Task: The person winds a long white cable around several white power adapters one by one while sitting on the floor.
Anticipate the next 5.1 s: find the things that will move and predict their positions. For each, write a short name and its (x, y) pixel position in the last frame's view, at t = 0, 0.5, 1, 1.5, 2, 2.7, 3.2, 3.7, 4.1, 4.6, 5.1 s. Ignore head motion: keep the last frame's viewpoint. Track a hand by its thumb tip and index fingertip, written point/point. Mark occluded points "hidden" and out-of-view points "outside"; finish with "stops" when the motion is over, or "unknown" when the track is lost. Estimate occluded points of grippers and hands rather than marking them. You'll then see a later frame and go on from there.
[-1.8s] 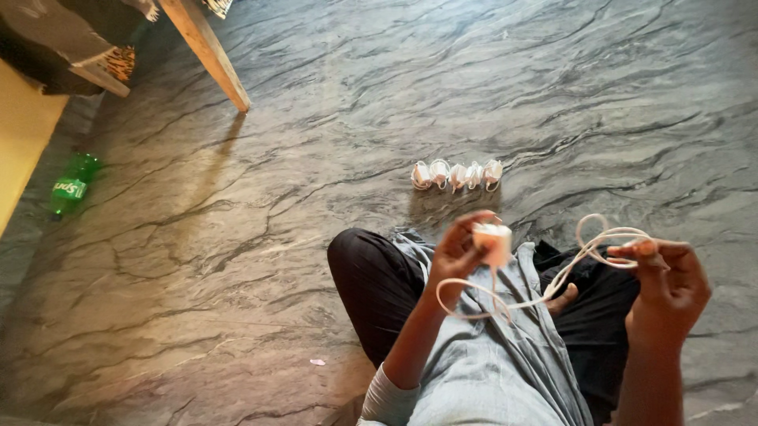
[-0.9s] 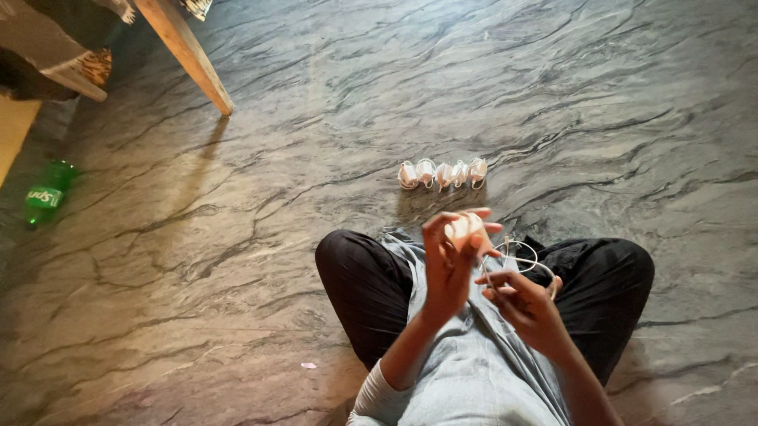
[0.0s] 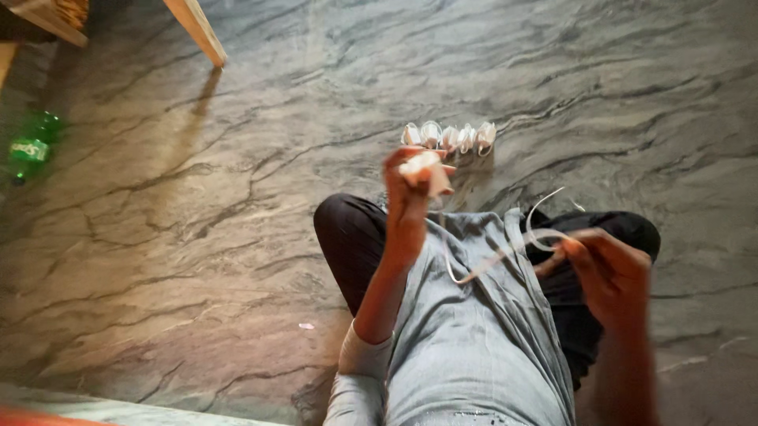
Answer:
white power adapter with cable: (426, 173) (477, 185) (453, 186) (483, 183) (482, 185) (488, 180) (491, 184) (476, 183) (494, 188) stops
left hand: (418, 174)/(414, 151) (487, 198)/(477, 161) (470, 176)/(460, 165) (485, 201)/(478, 148) (475, 190)/(479, 153) (495, 203)/(478, 154) (497, 209)/(486, 161) (483, 201)/(472, 163) (502, 211)/(486, 168) (501, 208)/(488, 168) (502, 207)/(489, 183)
right hand: (573, 246)/(565, 245) (501, 212)/(505, 219) (476, 240)/(476, 216) (497, 218)/(497, 211) (510, 212)/(516, 204) (506, 203)/(514, 212) (511, 211)/(515, 217) (513, 215)/(519, 212) (525, 212)/(533, 207) (510, 209)/(520, 203) (510, 218)/(517, 212)

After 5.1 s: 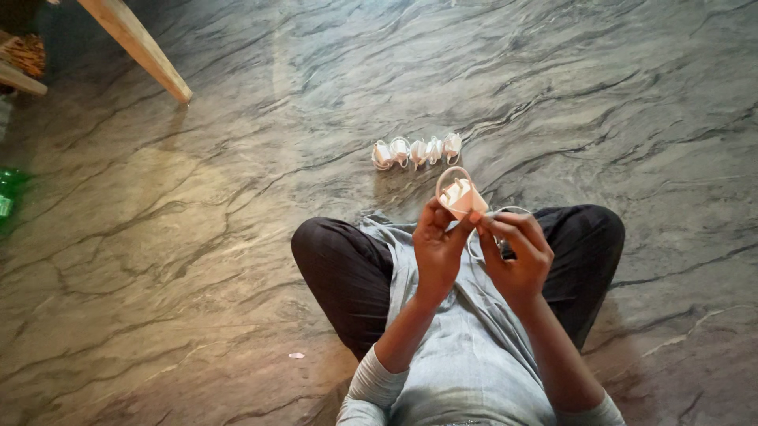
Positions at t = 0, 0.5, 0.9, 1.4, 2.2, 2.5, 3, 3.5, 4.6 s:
white power adapter with cable: (462, 199) (458, 202) (461, 201) (447, 196) (480, 234) (476, 227) (483, 234) (494, 253) (481, 228)
left hand: (473, 216)/(459, 195) (470, 221)/(452, 200) (467, 221)/(453, 202) (449, 207)/(439, 197) (482, 252)/(475, 224) (481, 244)/(474, 220) (484, 252)/(483, 233) (487, 269)/(491, 235) (481, 247)/(476, 206)
right hand: (482, 226)/(487, 220) (480, 225)/(487, 216) (473, 233)/(480, 224) (486, 257)/(491, 229) (539, 218)/(553, 211) (541, 247)/(540, 236) (507, 195)/(529, 200) (505, 211)/(502, 208) (505, 227)/(500, 201)

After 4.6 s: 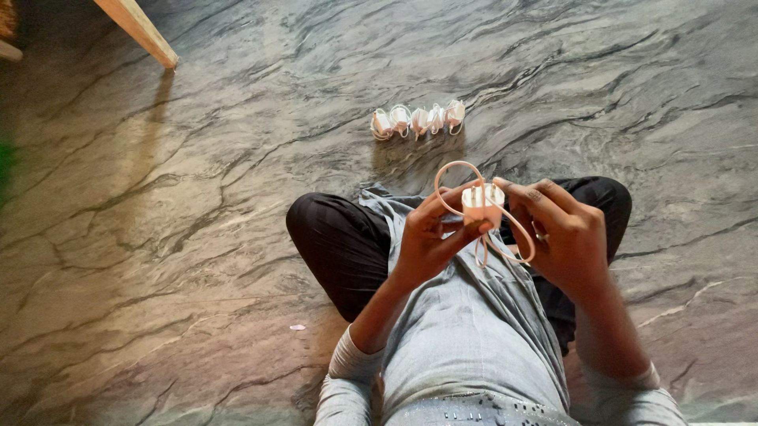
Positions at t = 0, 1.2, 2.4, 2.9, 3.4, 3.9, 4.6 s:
white power adapter with cable: (483, 206) (467, 189) (470, 193) (474, 195) (474, 194) (463, 192) (455, 184)
left hand: (483, 226)/(478, 183) (478, 203)/(458, 170) (481, 206)/(463, 177) (488, 207)/(466, 178) (486, 211)/(464, 182) (475, 208)/(452, 182) (465, 201)/(446, 176)
right hand: (508, 206)/(504, 178) (486, 210)/(508, 182) (497, 212)/(504, 194) (499, 203)/(506, 188) (498, 214)/(503, 206) (487, 227)/(493, 210) (482, 224)/(506, 218)

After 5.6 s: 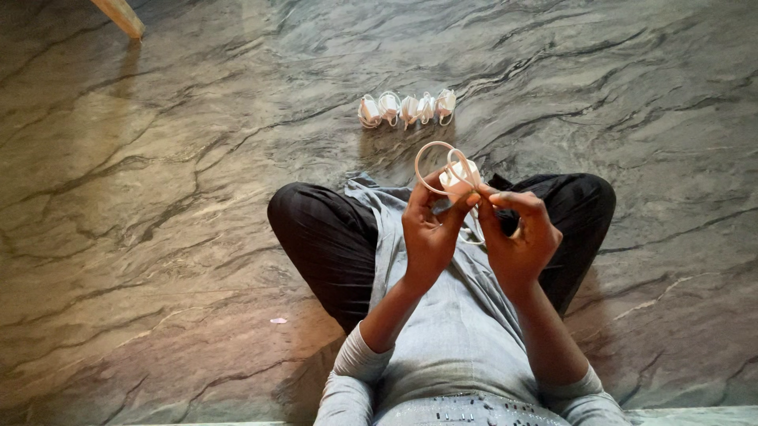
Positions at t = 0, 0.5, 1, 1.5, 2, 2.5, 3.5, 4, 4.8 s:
white power adapter with cable: (461, 181) (454, 171) (444, 158) (406, 165) (499, 232) (486, 228) (490, 180) (450, 97) (431, 138)
left hand: (472, 199)/(454, 170) (462, 188)/(448, 159) (450, 173)/(435, 144) (418, 178)/(402, 151) (489, 248)/(486, 220) (485, 241)/(483, 212) (482, 194)/(488, 165) (453, 119)/(441, 88) (426, 155)/(417, 132)
right hand: (481, 197)/(497, 195) (468, 211)/(487, 199) (464, 247)/(468, 225) (575, 256)/(574, 239) (559, 216)/(568, 199) (536, 190)/(533, 188) (511, 129)/(509, 131) (469, 212)/(464, 181) (497, 222)/(502, 216)

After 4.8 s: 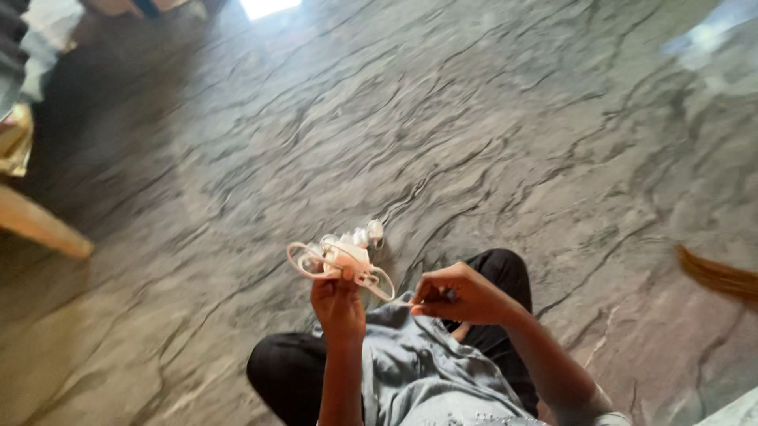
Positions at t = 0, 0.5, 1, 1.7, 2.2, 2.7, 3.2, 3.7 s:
white power adapter with cable: (346, 260) (361, 274) (357, 272) (293, 241) (336, 298) (339, 313) stops
left hand: (348, 274)/(336, 258) (362, 285)/(356, 270) (359, 281)/(347, 264) (290, 254)/(289, 254) (337, 301)/(332, 301) (352, 318)/(339, 319) (354, 324)/(340, 323) (349, 318)/(337, 317)
right hand: (417, 308)/(420, 301) (464, 239)/(458, 245) (486, 220)/(477, 229) (470, 199)/(464, 201) (433, 279)/(413, 240) (324, 259)/(315, 256) (365, 252)/(352, 254) (334, 338)/(344, 350)

